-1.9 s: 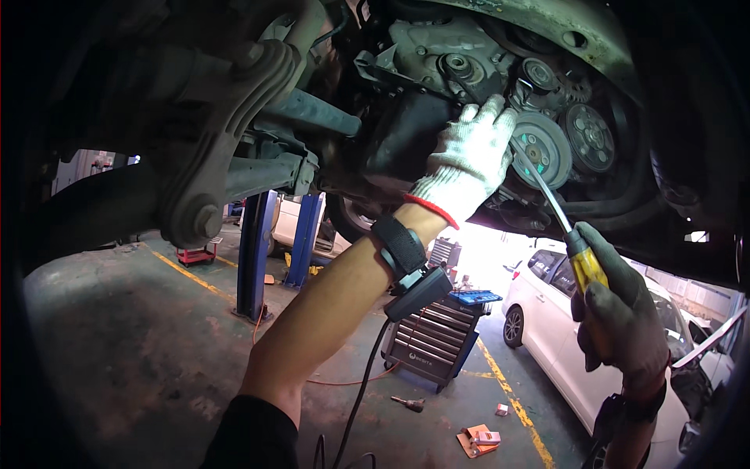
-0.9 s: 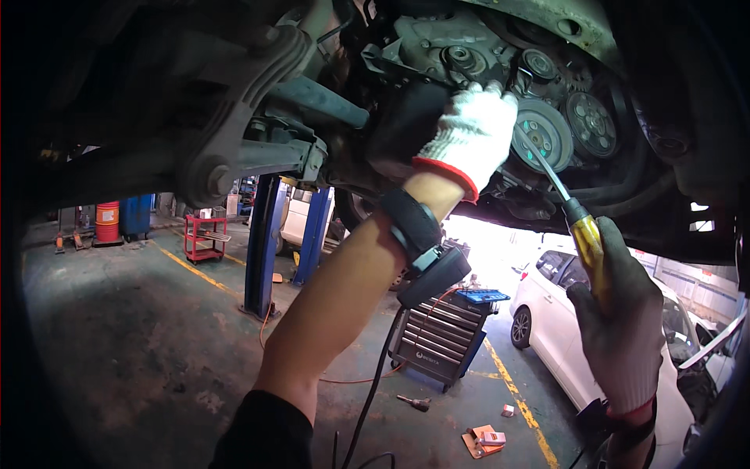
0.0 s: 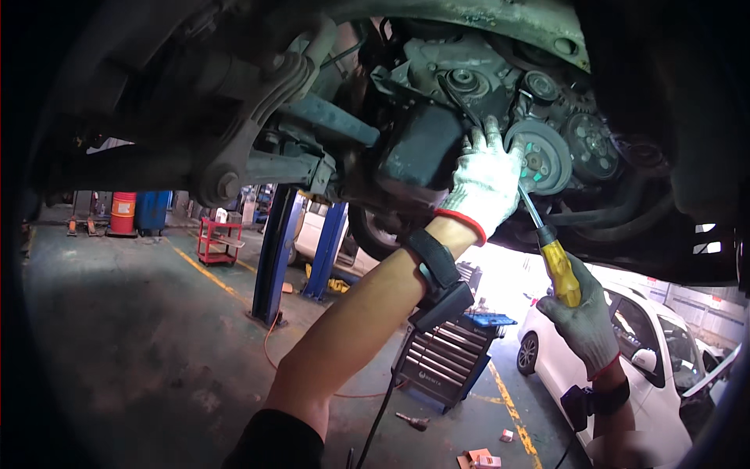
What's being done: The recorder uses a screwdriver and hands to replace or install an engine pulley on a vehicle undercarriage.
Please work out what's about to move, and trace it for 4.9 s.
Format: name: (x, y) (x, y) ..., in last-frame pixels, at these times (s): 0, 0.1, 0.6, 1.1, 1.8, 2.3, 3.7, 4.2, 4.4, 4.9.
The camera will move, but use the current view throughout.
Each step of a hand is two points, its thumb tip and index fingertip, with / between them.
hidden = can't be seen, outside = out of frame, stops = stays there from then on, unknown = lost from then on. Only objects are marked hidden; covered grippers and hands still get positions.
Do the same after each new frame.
long yellow-handled screwdriver: (537, 220) (535, 228) (534, 227) (487, 212) (476, 203) (476, 210) (449, 210) (394, 115) (457, 115) (476, 116)
left hand: (522, 182)/(514, 132) (529, 194)/(517, 139) (534, 192)/(513, 130) (503, 159)/(486, 120) (491, 241)/(522, 250) (505, 264)/(501, 270) (467, 246)/(490, 268) (354, 138)/(436, 144) (390, 161)/(420, 134) (436, 117)/(465, 133)
right hand: (539, 310)/(549, 267) (541, 318)/(562, 264) (538, 335)/(572, 273) (471, 351)/(506, 270) (450, 328)/(489, 279) (457, 324)/(481, 272) (408, 328)/(466, 260) (282, 195)/(345, 177) (295, 211)/(357, 182) (404, 208)/(420, 202)

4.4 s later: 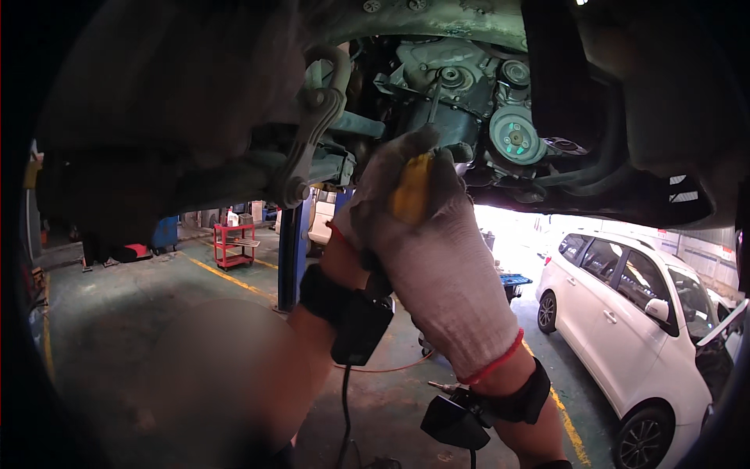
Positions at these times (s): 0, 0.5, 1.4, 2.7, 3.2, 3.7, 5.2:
long yellow-handled screwdriver: (428, 131) (438, 131) (458, 130) (475, 176) (461, 176) (461, 151) (438, 316)
left hand: (390, 164)/(406, 140) (415, 133)/(436, 136) (449, 107)/(473, 122) (497, 199)/(492, 202) (467, 200)/(474, 168) (471, 165)/(481, 163) (450, 336)/(443, 332)
right hand: (352, 205)/(375, 182) (406, 194)/(413, 188) (458, 158)/(445, 150) (507, 265)/(507, 220) (478, 251)/(485, 187) (461, 208)/(461, 173) (448, 396)/(443, 385)

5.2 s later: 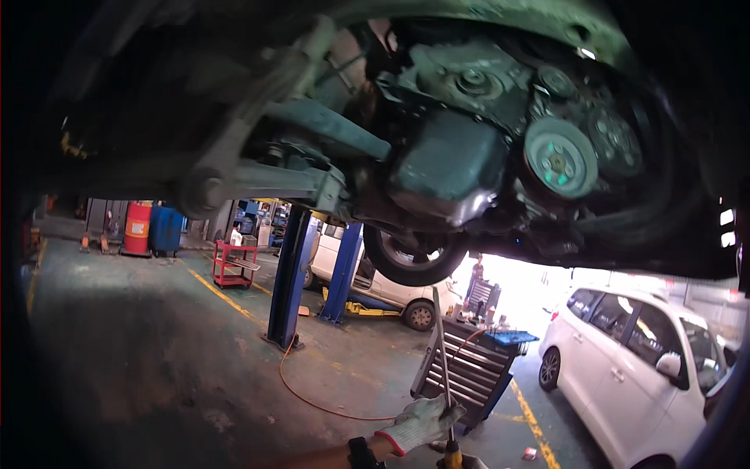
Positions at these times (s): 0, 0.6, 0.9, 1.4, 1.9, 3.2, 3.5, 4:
long yellow-handled screwdriver: (446, 381) outside (481, 436) (483, 367) (471, 317) stops
dark ring-shaped oil seal: hidden (490, 436) (501, 401) (445, 362) (431, 338) (440, 334) (439, 334) (416, 326)
left hand: (458, 409)/(449, 401) (465, 454)/(463, 465) (481, 421)/(479, 429) (434, 375)/(431, 376) (424, 349)/(422, 347) (434, 344)/(432, 344) (432, 344)/(431, 344) (414, 333)/(410, 333)
right hand: outside/(439, 462) outside (503, 468)/(502, 465) (484, 385)/(485, 389) (470, 322)/(473, 324) (467, 351)/(466, 352) (468, 354)/(467, 355) (457, 352)/(456, 354)

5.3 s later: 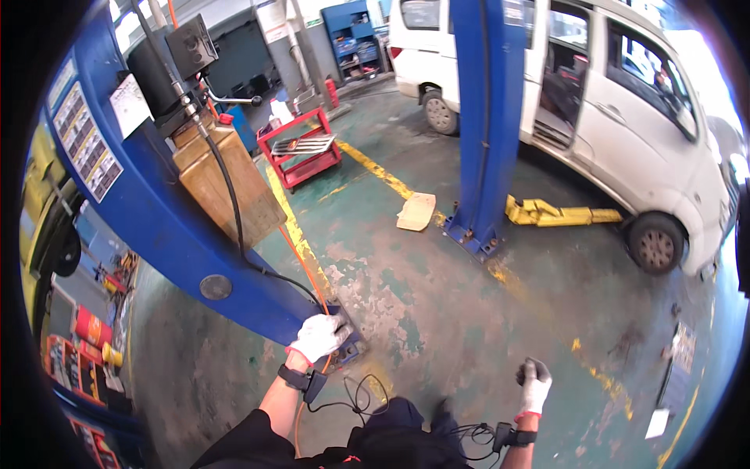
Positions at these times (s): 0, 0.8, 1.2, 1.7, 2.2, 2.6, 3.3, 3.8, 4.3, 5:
left hand: (346, 331)/(342, 326) (331, 155)/(328, 159) (314, 179)/(314, 184) (336, 82)/(335, 84) (290, 89)/(289, 92) (269, 81)/(267, 85) (251, 85)/(251, 87) (241, 91)/(241, 91) (233, 102)/(233, 104) (222, 113)/(221, 115)
right hand: (530, 362)/(527, 360) (435, 148)/(435, 149) (391, 92)/(392, 92) (384, 78)/(385, 78) (331, 68)/(332, 69) (318, 65)/(319, 66) (268, 70)/(268, 71) (254, 77)/(255, 77) (239, 88)/(239, 89) (224, 106)/(224, 107)

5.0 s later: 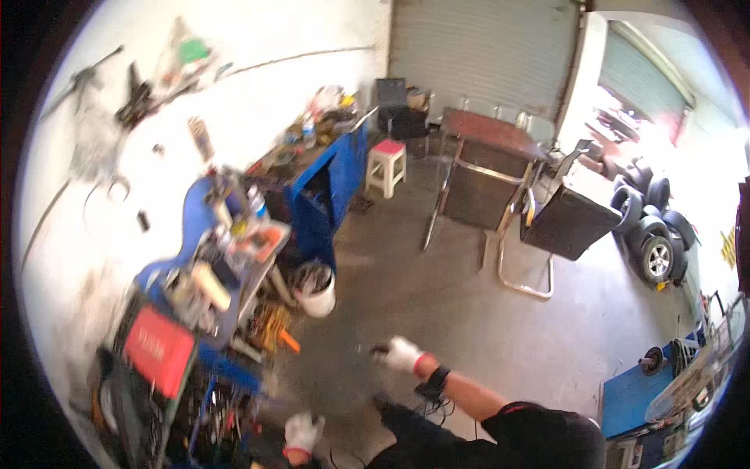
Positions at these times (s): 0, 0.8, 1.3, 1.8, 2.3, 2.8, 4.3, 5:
left hand: (327, 417)/(314, 416) (301, 353)/(300, 356) (323, 380)/(320, 380) (334, 393)/(333, 393) (328, 388)/(325, 388) (326, 394)/(324, 403) unknown
right hand: (380, 355)/(377, 349) (296, 306)/(296, 302) (256, 312)/(254, 310) (255, 298)/(253, 295) (255, 294)/(254, 293) (303, 360)/(301, 358) unknown

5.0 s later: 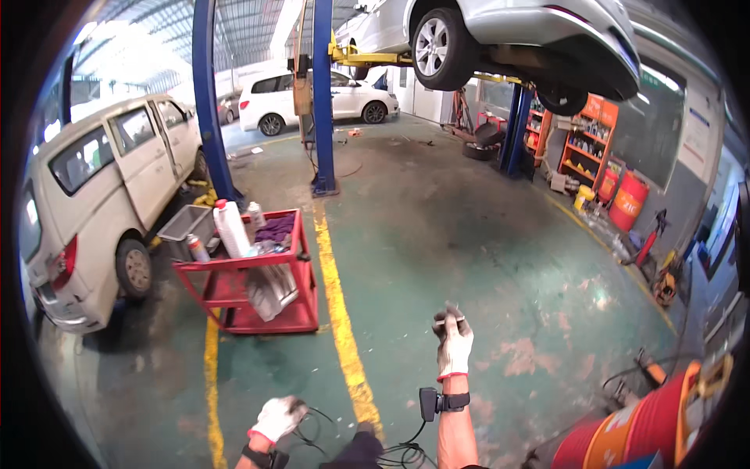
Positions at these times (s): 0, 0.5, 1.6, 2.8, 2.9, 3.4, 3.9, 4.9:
small thin metal pick tool: (449, 317) (467, 218) (426, 154) (423, 112) (420, 105) hidden hidden (414, 83)
left hand: (308, 410)/(305, 407) (386, 183)/(383, 184) (365, 149)/(363, 151) unknown
right hand: (451, 317)/(449, 309) (464, 215)/(464, 214) (426, 152)/(426, 154) (422, 112)/(423, 113) (420, 105)/(419, 106) (413, 85)/(413, 84) stops

